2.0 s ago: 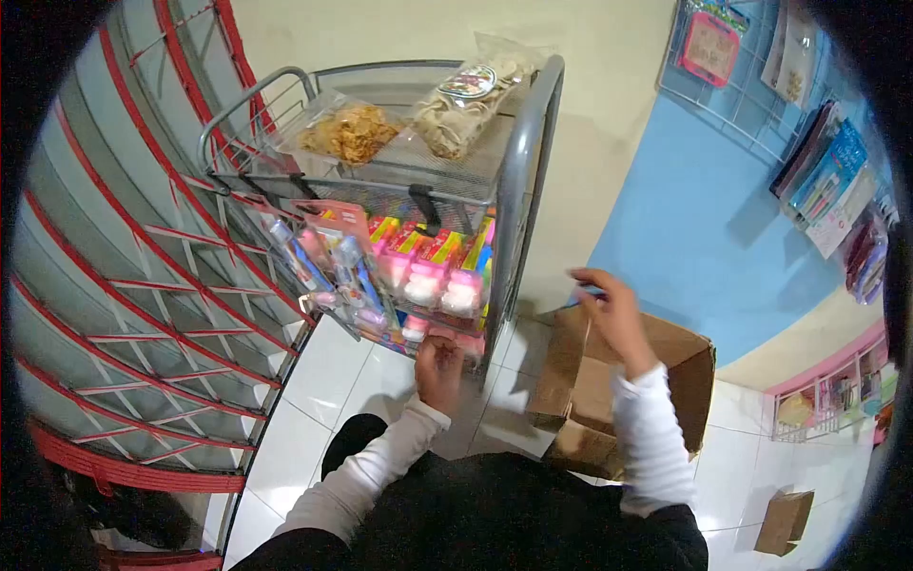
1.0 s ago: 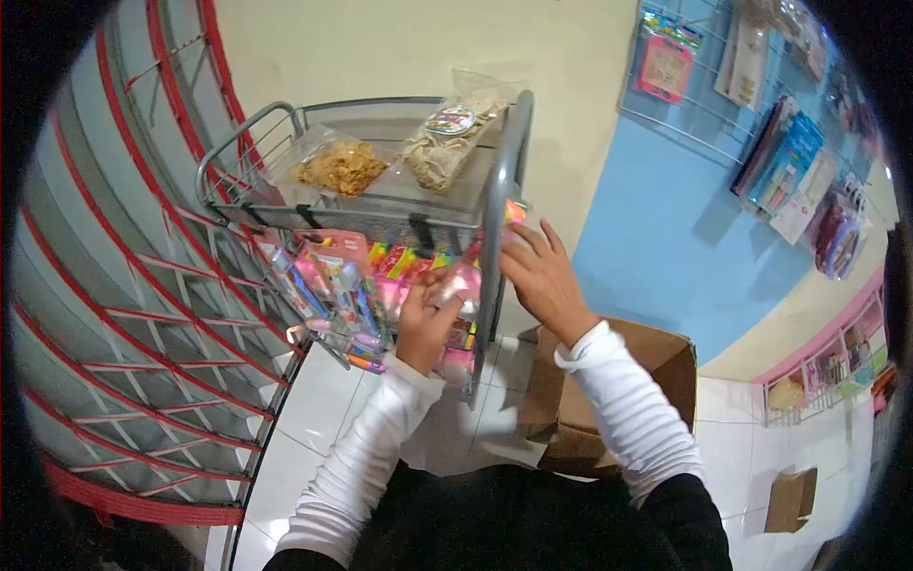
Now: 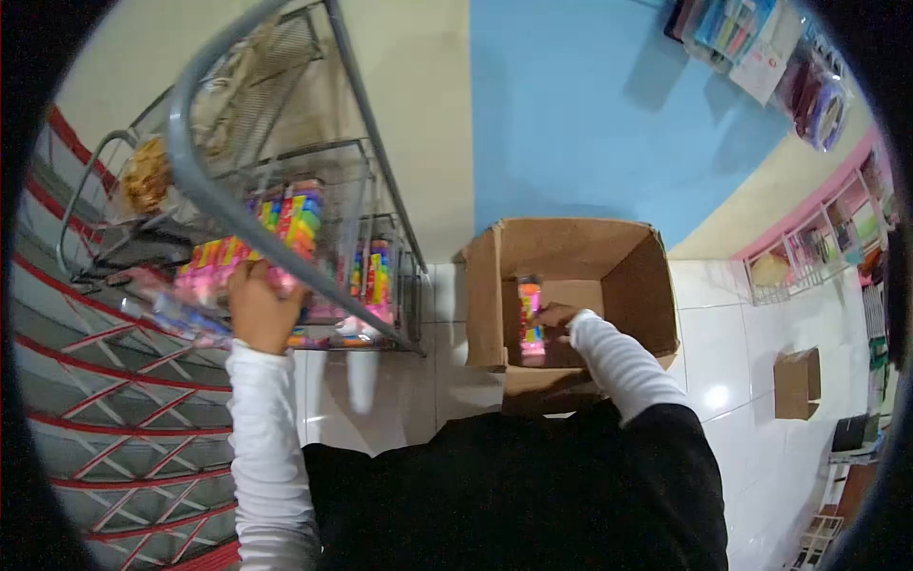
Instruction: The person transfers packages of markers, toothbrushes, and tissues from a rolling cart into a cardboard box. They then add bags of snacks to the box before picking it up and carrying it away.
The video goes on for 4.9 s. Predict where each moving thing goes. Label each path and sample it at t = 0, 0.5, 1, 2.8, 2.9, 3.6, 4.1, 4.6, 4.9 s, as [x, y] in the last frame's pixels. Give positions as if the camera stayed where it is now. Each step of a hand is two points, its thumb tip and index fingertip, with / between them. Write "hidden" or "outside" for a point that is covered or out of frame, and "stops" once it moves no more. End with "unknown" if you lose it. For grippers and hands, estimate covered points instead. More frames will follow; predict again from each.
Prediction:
rainbow marker pack: [531, 320] [504, 321] [514, 314] stops
rainbow marker pack: [295, 231] [301, 230] [352, 190] [528, 312] stops
rainbow marker pack: [264, 228] [264, 228] [264, 228] [271, 227] [259, 240] [281, 246] [398, 242] [468, 267] [466, 270]
left hand: [297, 287]/[267, 265] [301, 281]/[271, 249] [328, 258]/[284, 224] [294, 276]/[268, 245] [293, 275]/[266, 252] [294, 257]/[245, 230] [335, 247]/[344, 234] [328, 242]/[320, 222] [328, 247]/[319, 227]
right hand: [524, 329]/[537, 328] [511, 326]/[511, 328] [420, 213]/[417, 203] [537, 284]/[541, 282] [511, 258]/[514, 264] [276, 221]/[293, 213] [422, 195]/[417, 202] [449, 280]/[448, 278] [443, 291]/[459, 294]

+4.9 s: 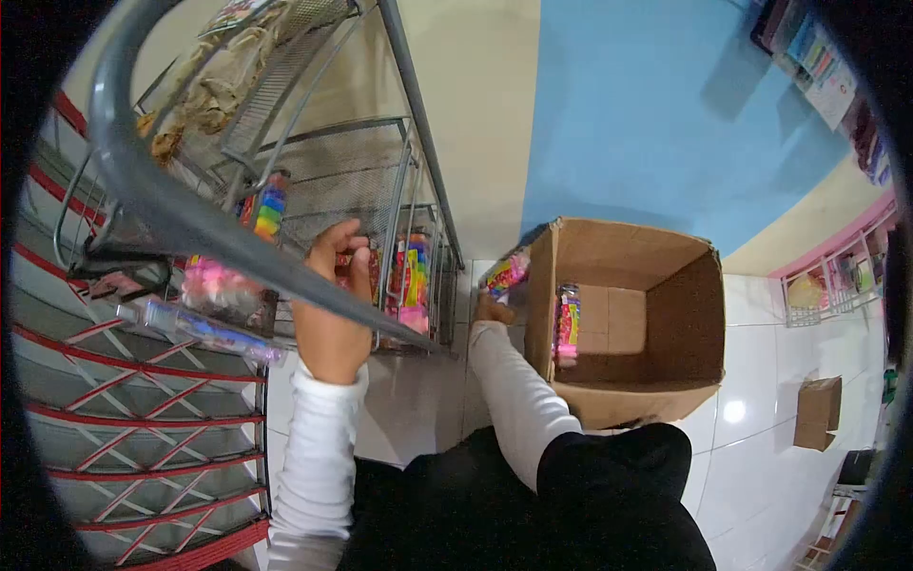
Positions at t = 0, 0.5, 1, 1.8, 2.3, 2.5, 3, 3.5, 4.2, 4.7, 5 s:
rainbow marker pack: [506, 271] [477, 267] [480, 263] [602, 314] stops
rainbow marker pack: [414, 283] [414, 283] [414, 283] [414, 283] [414, 283] [414, 283] [414, 283] [435, 261] [633, 321] [617, 325] [620, 331]
left hand: [360, 252]/[350, 226] [359, 251]/[348, 229] [363, 253]/[355, 229] [358, 252]/[347, 230] [353, 254]/[342, 236] [331, 336]/[324, 328] [393, 340]/[384, 339] [401, 324]/[395, 300] [394, 318]/[378, 305] [396, 314]/[379, 305] [395, 308]/[380, 298]
right hand: [480, 292]/[497, 296] [464, 273]/[476, 266] [480, 255]/[471, 262] [609, 333]/[611, 330] [611, 308]/[615, 304] [589, 264]/[586, 254] [477, 347]/[479, 319] [433, 267]/[437, 267] [638, 338]/[640, 338] [612, 337]/[614, 332] [615, 294]/[621, 294]

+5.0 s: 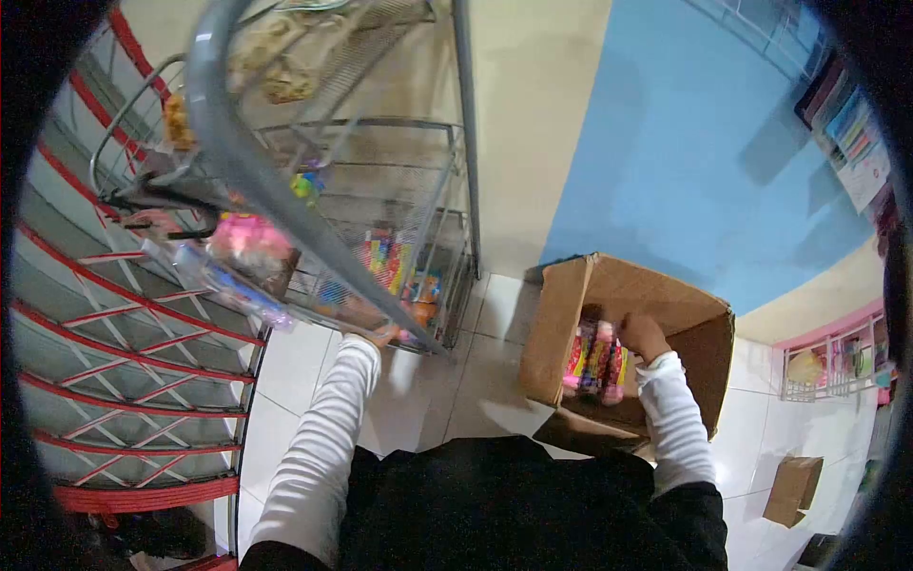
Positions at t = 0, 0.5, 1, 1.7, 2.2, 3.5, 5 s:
rainbow marker pack: [395, 268] [455, 245] [491, 272] [660, 314] [625, 356] [614, 352] hidden
rainbow marker pack: [374, 260] [417, 270] [463, 253] [626, 302] [603, 358] [595, 350] hidden
left hand: [408, 302]/[396, 290] [416, 286]/[413, 267] [405, 280]/[416, 261] [462, 422]/[456, 420] [568, 385]/[579, 353] [546, 408]/[553, 373] [207, 269]/[144, 246]
right hand: [620, 333]/[626, 335] [443, 266]/[446, 260] [464, 278]/[465, 262] [642, 321]/[645, 295] [615, 360]/[611, 358] [582, 367]/[582, 363] [239, 351]/[235, 287]

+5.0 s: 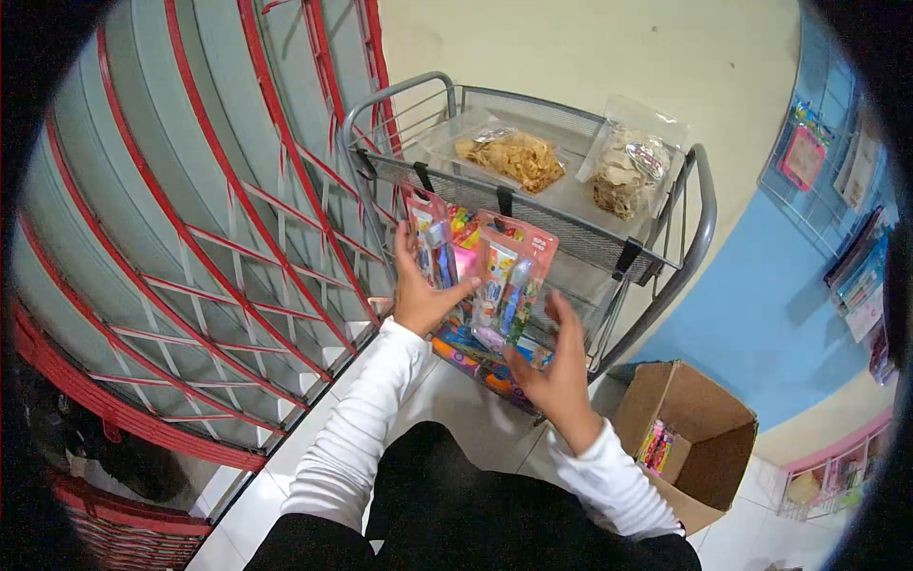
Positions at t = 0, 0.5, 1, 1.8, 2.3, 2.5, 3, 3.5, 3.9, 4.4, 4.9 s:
rainbow marker pack: hidden hidden [463, 245] [463, 245] [467, 241] [468, 242] [453, 274] [570, 416] [704, 441] [686, 462] [672, 463]
toothbrush blister pack: [432, 243] [416, 239] [468, 315] [533, 313] [523, 294] stops
toothbrush blister pack: [508, 285] [499, 285] [523, 345] [557, 324] [555, 312] stops
left hand: [467, 277]/[403, 224] [452, 275]/[394, 221] [476, 355]/[442, 286] [564, 280]/[543, 264] [470, 277]/[445, 256] [462, 282]/[445, 259] [438, 305]/[420, 270] [494, 508]/[489, 493] [518, 507]/[530, 476] [544, 482]/[562, 457] [443, 411]/[438, 381]
right hand: [517, 348]/[547, 305] [495, 302]/[507, 285] [533, 337]/[550, 320] [562, 326]/[584, 289] [564, 361]/[575, 325] [568, 366]/[579, 332] [539, 384]/[538, 353] [567, 411]/[560, 385] [673, 446]/[704, 418] [677, 460]/[700, 447] [672, 451]/[677, 446]

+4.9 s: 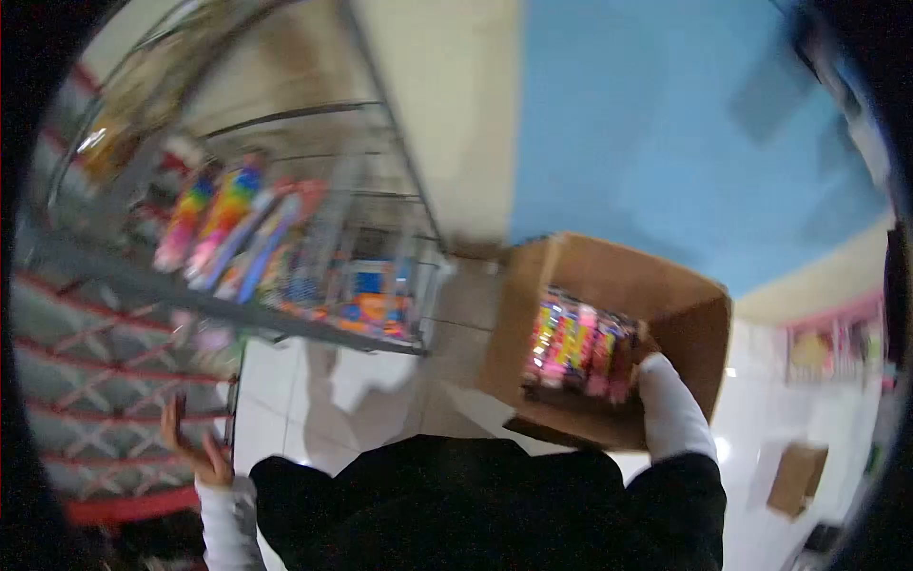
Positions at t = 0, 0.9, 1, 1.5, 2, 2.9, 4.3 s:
rainbow marker pack: [228, 211] [183, 228] [146, 259] [222, 541] [667, 343] [641, 365] [638, 373]
rainbow marker pack: [185, 218] [185, 218] [185, 218] [185, 218] [185, 218] [185, 218] [119, 264]
left hand: [201, 431]/[170, 409] [173, 254]/[180, 230] [132, 284]/[130, 255] outside/[160, 536] [520, 456]/[543, 406] [515, 452]/[544, 410] [110, 288]/[91, 272]
right hand: [621, 340]/[628, 331] [606, 351]/[613, 337] [558, 386]/[578, 350] outside/[249, 508] [658, 353]/[689, 338] [637, 354]/[644, 357] [566, 352]/[575, 336]

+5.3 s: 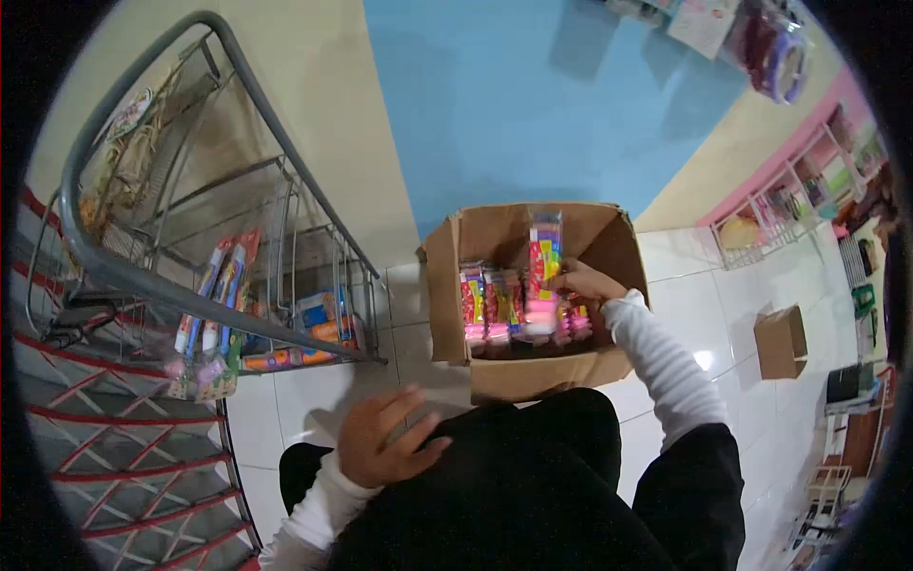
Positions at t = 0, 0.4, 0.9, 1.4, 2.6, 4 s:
rainbow marker pack: [542, 277] [526, 304] [516, 303] stops
blue tissue pack: hidden hidden hidden hidden [501, 341] [553, 265]
left hand: [446, 442]/[434, 416] [325, 447]/[306, 428] [310, 383]/[293, 361] [306, 350]/[285, 332] [502, 414]/[446, 298] [308, 371]/[308, 370]
right hand: [546, 283]/[547, 277] [528, 310]/[528, 308] [515, 289]/[521, 274] [535, 325]/[537, 314] [517, 354]/[496, 338] [561, 240]/[558, 243]

